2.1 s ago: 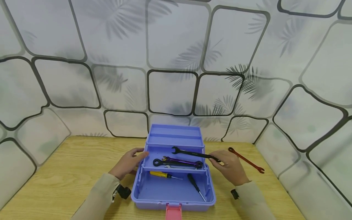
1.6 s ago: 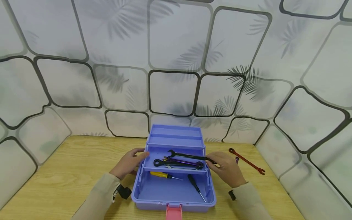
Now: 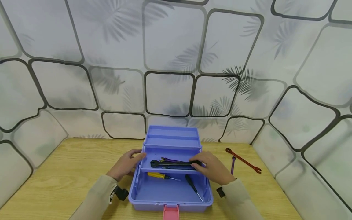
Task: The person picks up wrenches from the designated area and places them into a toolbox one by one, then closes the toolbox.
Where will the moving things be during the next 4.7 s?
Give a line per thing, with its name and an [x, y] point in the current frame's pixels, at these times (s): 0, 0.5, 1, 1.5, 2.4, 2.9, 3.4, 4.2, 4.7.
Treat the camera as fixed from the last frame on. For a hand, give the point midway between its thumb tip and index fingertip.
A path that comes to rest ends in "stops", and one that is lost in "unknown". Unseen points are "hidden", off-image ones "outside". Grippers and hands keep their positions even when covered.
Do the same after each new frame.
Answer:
purple wrench: [233, 167] [233, 167] [233, 167] [232, 165] [230, 165] [228, 164] [224, 162] [224, 158] [223, 159]
right hand: [190, 163] [196, 158] [225, 152] [231, 173] [229, 178] [229, 177] [232, 174] [230, 168] [228, 168]

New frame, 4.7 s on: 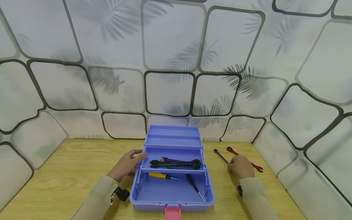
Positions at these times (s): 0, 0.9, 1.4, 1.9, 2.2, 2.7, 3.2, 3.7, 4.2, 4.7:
purple wrench: [224, 159] [221, 159] [219, 157] [217, 153] [215, 150] [216, 146] [216, 143] [212, 145] [208, 145] [200, 149]
right hand: [229, 167] [227, 167] [224, 163] [221, 158] [220, 155] [221, 152] [221, 148] [217, 149] [214, 150] [208, 153]

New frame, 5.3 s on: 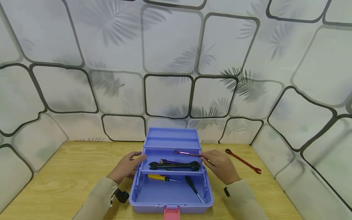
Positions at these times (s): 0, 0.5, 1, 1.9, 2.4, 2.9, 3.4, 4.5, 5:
purple wrench: [192, 155] [182, 159] [180, 160] [177, 157] stops
red wrench: [243, 161] [243, 161] [243, 161] [243, 161] [243, 160] [242, 160] [241, 161] [235, 165] [227, 165]
right hand: [201, 157] [191, 160] [187, 160] [208, 154] [242, 162] [242, 167] [240, 168] [243, 174] [237, 176]

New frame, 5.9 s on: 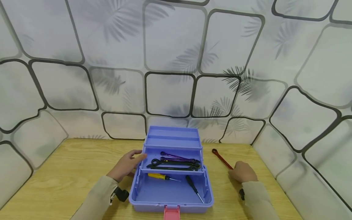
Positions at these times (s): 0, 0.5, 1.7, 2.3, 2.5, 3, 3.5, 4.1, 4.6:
red wrench: [228, 165] [228, 164] [226, 163] [222, 161] [221, 160] [219, 151] [218, 147] [217, 144] [215, 142]
right hand: [233, 174] [231, 172] [228, 171] [227, 168] [226, 166] [225, 158] [223, 154] [223, 151] [222, 149]

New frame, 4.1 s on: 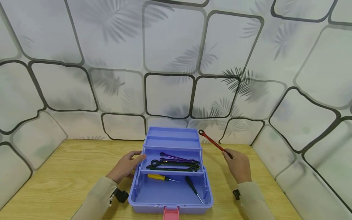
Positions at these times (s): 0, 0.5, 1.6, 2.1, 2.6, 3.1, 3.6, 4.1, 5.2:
red wrench: [216, 144] [215, 143] [195, 154] [189, 157] [182, 159] [176, 160] [176, 161] stops
right hand: [222, 152] [221, 150] [205, 156] [200, 158] [195, 159] [188, 161] [191, 158] [209, 148] [203, 161]

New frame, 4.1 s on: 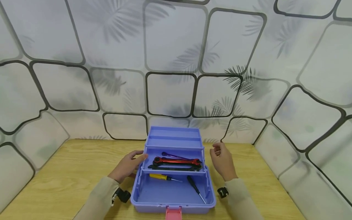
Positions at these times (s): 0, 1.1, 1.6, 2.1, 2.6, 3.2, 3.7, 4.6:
left hand: [147, 153] [145, 156] [145, 155] [146, 154] [146, 152] [145, 147] [144, 143] [143, 140]
right hand: [211, 148] [205, 161] [203, 158] [204, 159] [204, 157] [205, 153] [208, 150] [213, 144]

